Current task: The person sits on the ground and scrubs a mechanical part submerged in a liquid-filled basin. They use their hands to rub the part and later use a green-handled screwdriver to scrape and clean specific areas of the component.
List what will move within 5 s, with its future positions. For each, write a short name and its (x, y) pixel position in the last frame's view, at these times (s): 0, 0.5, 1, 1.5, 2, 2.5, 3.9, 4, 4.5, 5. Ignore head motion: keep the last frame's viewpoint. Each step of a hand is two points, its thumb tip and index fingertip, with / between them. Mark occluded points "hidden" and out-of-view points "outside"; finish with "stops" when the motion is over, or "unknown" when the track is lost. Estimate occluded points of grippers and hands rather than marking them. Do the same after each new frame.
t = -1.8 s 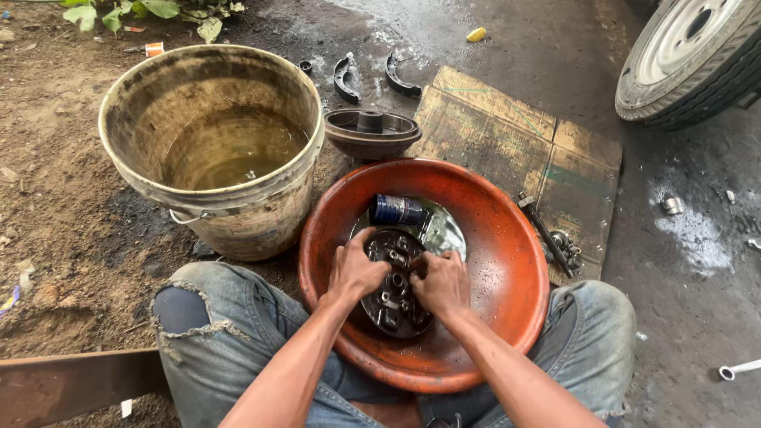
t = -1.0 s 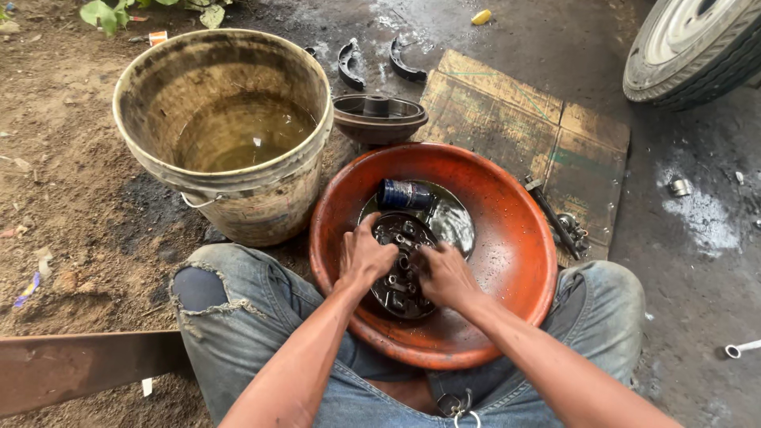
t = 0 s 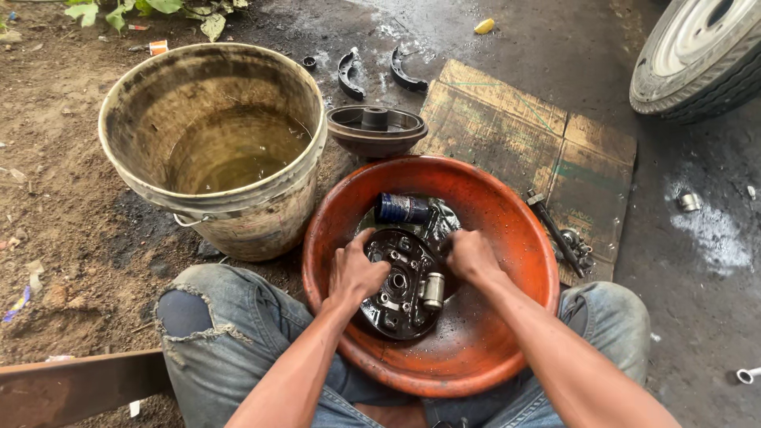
right hand: (454, 252)/(443, 243) (416, 255)/(414, 244) (434, 257)/(427, 253) (414, 263)/(403, 257) (412, 262)/(403, 258) (456, 240)/(446, 232) (430, 261)/(430, 259) (436, 248)/(430, 248) (460, 278)/(447, 273) (451, 296)/(448, 295)

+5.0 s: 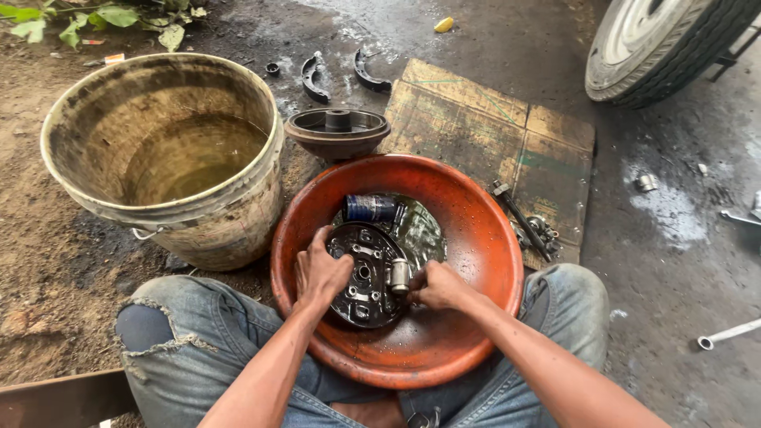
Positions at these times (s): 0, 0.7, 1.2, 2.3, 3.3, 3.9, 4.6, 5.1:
left hand: (339, 263)/(325, 226) (341, 263)/(323, 225) (334, 271)/(318, 233) (337, 270)/(318, 226) (335, 263)/(320, 229) (336, 261)/(326, 231) (354, 266)/(330, 227) (360, 266)/(327, 229)
right hand: (418, 290)/(416, 290) (396, 311)/(405, 306) (403, 315)/(404, 317) (399, 334)/(405, 331) (349, 311)/(352, 299) (337, 308)/(337, 298) (421, 236)/(420, 231) (425, 244)/(428, 237)

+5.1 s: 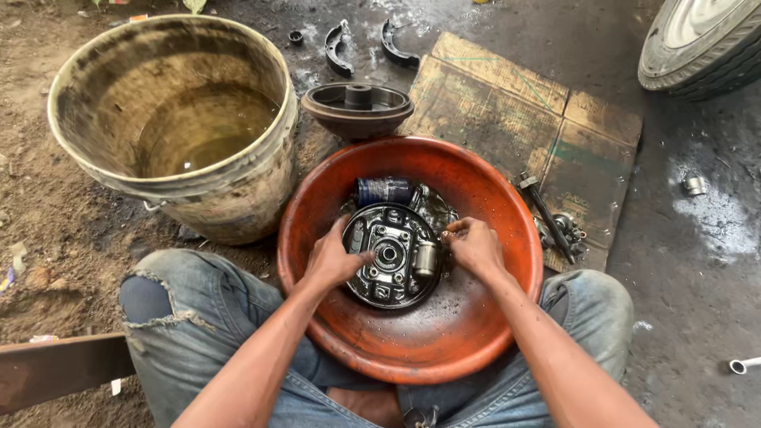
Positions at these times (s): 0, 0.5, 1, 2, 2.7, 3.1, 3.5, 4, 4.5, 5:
round black brake backing plate: (389, 256) (389, 261) (389, 273) (383, 272) (382, 271) (383, 272) (383, 268) (382, 273) (394, 264) (392, 256)
green-handled screwdriver: hidden hidden hidden (459, 199) (441, 206) (451, 204) (453, 203) (454, 202) (467, 192) (466, 215)
left hand: (373, 256)/(342, 215) (369, 256)/(344, 242) (374, 279)/(346, 273) (355, 274)/(339, 223) (424, 270)/(416, 230) (427, 273)/(413, 230) (424, 268)/(414, 230) (425, 273)/(414, 233) (424, 264)/(413, 227) (419, 271)/(398, 234)
right hand: (443, 237)/(446, 230) (440, 241)/(430, 225) (463, 228)/(453, 222) (463, 184)/(463, 171) (435, 205)/(438, 194) (450, 202)/(456, 191) (450, 203)/(458, 193) (447, 204)/(455, 194) (464, 185)/(466, 175) (445, 218)/(443, 218)

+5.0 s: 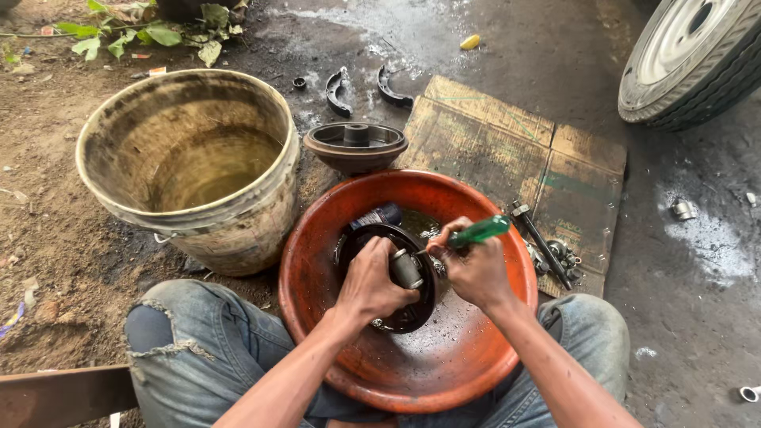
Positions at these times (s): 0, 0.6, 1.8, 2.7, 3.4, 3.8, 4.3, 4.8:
round black brake backing plate: (388, 279) (390, 279) (367, 277) (366, 283) (365, 283) stops
green-handled screwdriver: (458, 239) (451, 235) (445, 203) (442, 206) (400, 218) (434, 223) (390, 219) (411, 219)
left hand: (414, 294)/(394, 259) (424, 302)/(403, 254) (393, 269)/(364, 231) (375, 248)/(367, 233) (367, 264)/(364, 240) (366, 252)/(357, 240) (362, 247)/(356, 242) (360, 246)/(355, 244)
right hand: (437, 242)/(435, 242) (437, 235)/(436, 233) (426, 232)/(429, 227) (439, 191)/(428, 201) (381, 233)/(388, 229) (401, 224)/(413, 229) (378, 235)/(384, 231) (385, 233)/(388, 233)

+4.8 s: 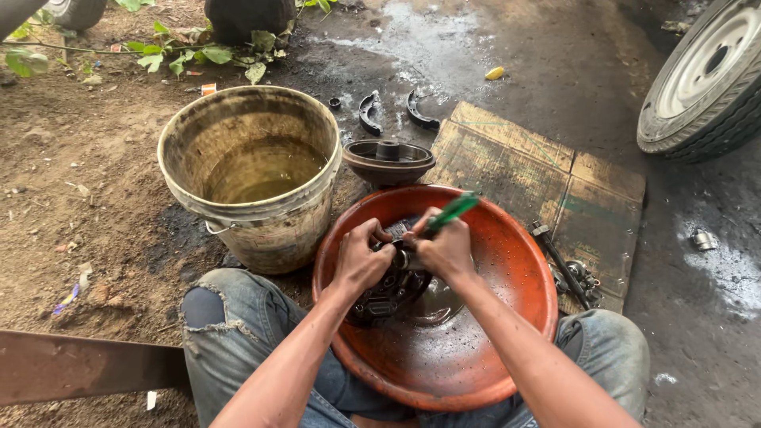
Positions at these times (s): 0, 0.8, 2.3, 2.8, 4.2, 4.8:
green-handled screwdriver: (435, 224) (425, 211) (480, 247) (431, 246) (557, 247) (436, 276)
left hand: (388, 246)/(383, 244) (389, 251)/(381, 245) (401, 249)/(393, 238) (389, 263)/(391, 244) (381, 252)/(375, 244) (381, 254)/(380, 250)
right hand: (410, 235)/(414, 235) (416, 224)/(411, 234) (438, 252)/(448, 249) (405, 253)/(411, 255) (513, 243)/(536, 251) (421, 251)/(424, 257)

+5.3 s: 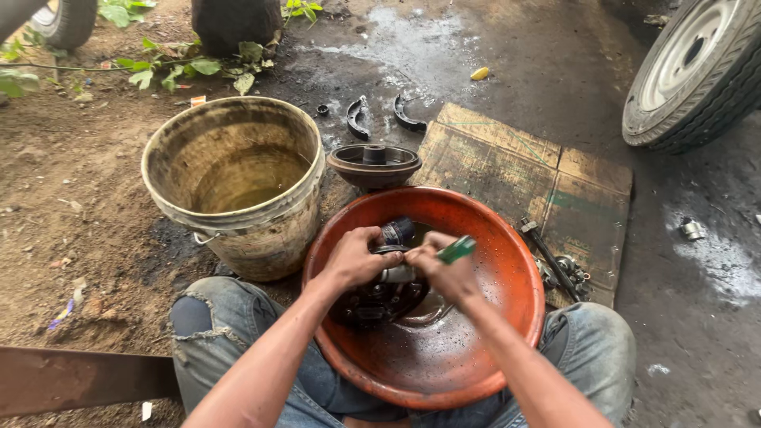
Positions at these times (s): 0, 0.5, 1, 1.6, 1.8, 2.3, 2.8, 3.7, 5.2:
green-handled screwdriver: (441, 256) (480, 230) (438, 235) (438, 236) (448, 232) (421, 242) (446, 241) (439, 237) (437, 238)
left hand: (399, 258)/(389, 250) (399, 259)/(383, 253) (382, 263)/(366, 269) (391, 262)/(373, 269) (390, 259)/(368, 269) (383, 260)/(371, 266) stops
right hand: (412, 252)/(424, 261) (452, 231)/(464, 225) (419, 248)/(418, 246) (412, 242)/(420, 240) (422, 237)/(432, 238) (416, 246)/(407, 251) (414, 242)/(429, 245) (407, 244)/(421, 245) (402, 251)/(414, 252)

